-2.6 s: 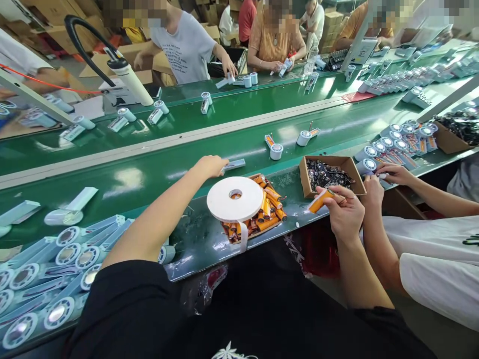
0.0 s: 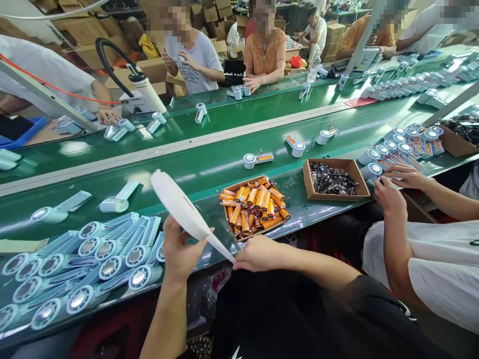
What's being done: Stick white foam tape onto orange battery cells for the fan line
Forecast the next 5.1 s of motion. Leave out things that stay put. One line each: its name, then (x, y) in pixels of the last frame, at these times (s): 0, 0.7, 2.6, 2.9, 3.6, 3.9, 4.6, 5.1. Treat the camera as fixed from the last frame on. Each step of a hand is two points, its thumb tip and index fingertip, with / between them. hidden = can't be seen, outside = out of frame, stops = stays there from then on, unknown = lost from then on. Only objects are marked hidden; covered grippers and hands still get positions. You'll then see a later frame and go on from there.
white foam tape roll: (180, 205) (204, 209) (246, 214) (246, 214) (246, 214) (246, 214) (247, 213) (200, 213)
light blue fan housing: (120, 198) (120, 198) (120, 198) (151, 189) (224, 170) (226, 170) (240, 161) (240, 161)
orange battery cell: hidden hidden (289, 193) (331, 210) (227, 157) (226, 168) (232, 171) (232, 171)
left hand: (209, 229)/(185, 209) (211, 234)/(201, 215) (201, 181)/(203, 177) (162, 187)/(156, 189) (224, 166)/(226, 167) (231, 163)/(230, 164) (231, 242)/(248, 218) (211, 235)/(203, 217)
right hand: (235, 271)/(241, 270) (244, 197)/(237, 195) (294, 186)/(302, 172) (333, 209)/(338, 198) (233, 162)/(234, 156) (234, 174)/(232, 169) (266, 184)/(261, 175) (248, 195)/(248, 178)

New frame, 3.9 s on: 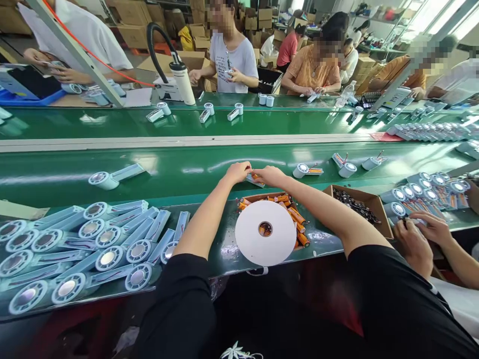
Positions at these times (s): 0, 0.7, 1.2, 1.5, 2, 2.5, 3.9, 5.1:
white foam tape roll: (265, 232) (266, 230) (222, 221) (223, 224) (230, 228) (229, 226) (266, 223) (266, 223)
light blue fan housing: (251, 178) (276, 177) stops
light blue fan housing: (114, 177) (114, 177) (114, 177) (114, 177) (114, 177) (114, 177) (240, 175) (254, 175)
orange battery cell: (257, 178) (283, 192) stops
orange battery cell: hidden hidden (306, 227) (301, 229) (305, 237) (303, 227) (287, 156) (259, 176)
left hand: (253, 171)/(250, 171) (245, 259)/(269, 237) (228, 248)/(230, 229) (221, 251)/(233, 234) (221, 255)/(242, 241) (237, 253)/(249, 238) (235, 181)/(240, 179) (262, 187)/(264, 177)
right hand: (254, 183)/(252, 177) (290, 203)/(285, 192) (289, 220)/(287, 199) (281, 227)/(269, 201) (286, 233)/(269, 209) (284, 229)/(281, 214) (275, 163)/(278, 150) (280, 176)/(277, 176)

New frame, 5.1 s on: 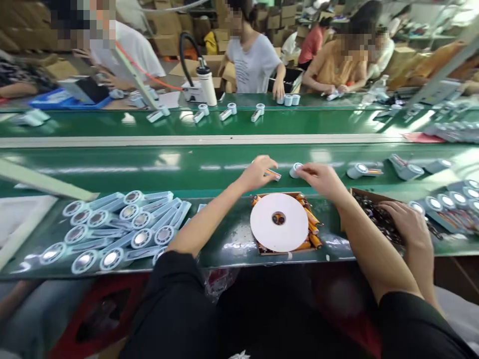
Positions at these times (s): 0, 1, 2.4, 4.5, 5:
white foam tape roll: (279, 221) (216, 216) (239, 225) (274, 231) (274, 231)
light blue fan housing: (269, 173) (340, 182) stops
light blue fan housing: hidden hidden hidden (244, 178) (256, 175)
orange battery cell: (274, 175) (352, 188) stops
orange battery cell: hidden hidden (301, 232) (361, 228) (266, 169)
left hand: (276, 185)/(279, 176) (232, 247)/(222, 223) (253, 250)/(250, 231) (240, 188)/(244, 181) (255, 169)/(256, 170)
right hand: (295, 176)/(292, 175) (287, 226)/(276, 221) (283, 233)/(287, 211) (350, 212)/(374, 197) (266, 169)/(264, 163)

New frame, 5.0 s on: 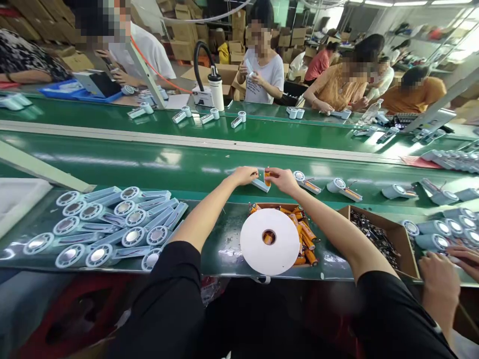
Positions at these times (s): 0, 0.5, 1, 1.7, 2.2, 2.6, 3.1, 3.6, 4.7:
white foam tape roll: (269, 240) (269, 240) (269, 240) (213, 218) (228, 230) (237, 234) (243, 236) (246, 232) (256, 249)
light blue fan housing: (256, 182) (260, 182) (268, 182) (291, 194) stops
orange battery cell: (267, 177) (267, 184) (275, 187) (298, 199) stops
orange battery cell: hidden hidden hidden hidden (296, 230) (302, 242) (295, 233) (297, 235) (356, 228)
left hand: (256, 176)/(257, 176) (261, 174)/(261, 174) (268, 184)/(270, 175) (233, 249)/(218, 226) (227, 259)/(226, 235) (227, 259)/(241, 239) (230, 258)/(249, 245) (241, 255)/(259, 245) (260, 271)/(273, 257)
right hand: (267, 177)/(265, 171) (265, 184)/(263, 181) (277, 184)/(273, 179) (246, 312)/(253, 313) (299, 222)/(287, 208) (288, 247)/(294, 235) (289, 239)/(284, 230) (290, 238)/(294, 226) (346, 228)/(349, 221)

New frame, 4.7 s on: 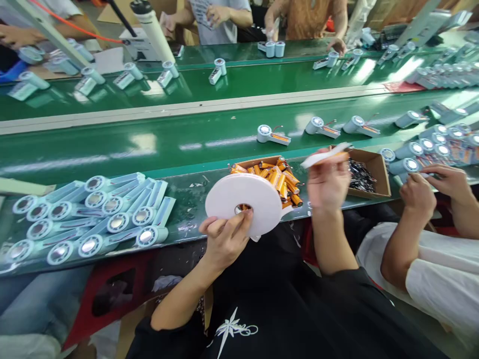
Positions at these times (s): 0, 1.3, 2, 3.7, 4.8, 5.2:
white foam tape roll: (243, 204) (258, 192) (258, 192) (209, 195) (225, 198) (226, 201)
light blue fan housing: hidden (242, 139) (246, 141) (294, 128) stops
orange battery cell: (329, 158) (252, 130) (250, 141) (303, 128) stops
left hand: (249, 221)/(255, 206) (238, 139)/(240, 142) (244, 132)/(245, 134) (222, 223)/(207, 202) (227, 226)/(223, 205) (230, 226)/(224, 205)
right hand: (320, 161)/(325, 155) (251, 131)/(254, 129) (252, 145)/(248, 140) (268, 181)/(267, 181) (278, 166)/(274, 168) (319, 156)/(312, 158)

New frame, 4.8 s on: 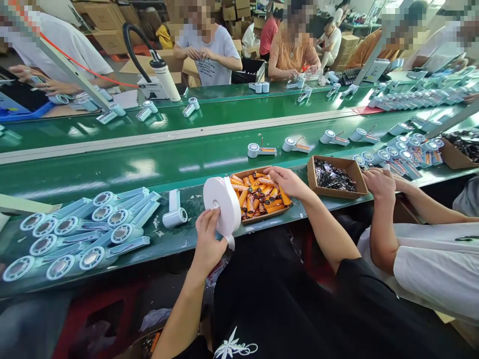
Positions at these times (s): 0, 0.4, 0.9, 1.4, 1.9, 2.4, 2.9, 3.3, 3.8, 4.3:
white foam tape roll: (222, 205) (222, 208) (225, 207) (228, 208) (257, 237) (255, 187) stops
light blue fan housing: (174, 211) (174, 211) (174, 211) (174, 211) (174, 211) (173, 209) (168, 204) (212, 177) (238, 162) (242, 161)
orange battery cell: hidden (284, 177) (269, 182) (264, 197) (319, 166) (327, 200) (338, 218) (320, 216) (245, 144) (246, 159)
left hand: (224, 231)/(220, 208) (227, 231)/(221, 209) (225, 231)/(226, 209) (221, 229)/(235, 212) (257, 247)/(258, 227) (190, 215)/(179, 209) (180, 216)/(178, 212) (208, 180)/(210, 179) (232, 161)/(235, 162) (240, 150)/(240, 152)
right hand: (266, 172)/(263, 175) (294, 159)/(291, 163) (273, 186)/(266, 176) (262, 207)/(257, 190) (312, 171)/(314, 166) (322, 201)/(330, 190) (336, 214)/(340, 206) (320, 212)/(322, 205) (243, 148)/(242, 138) (244, 163)/(241, 158)

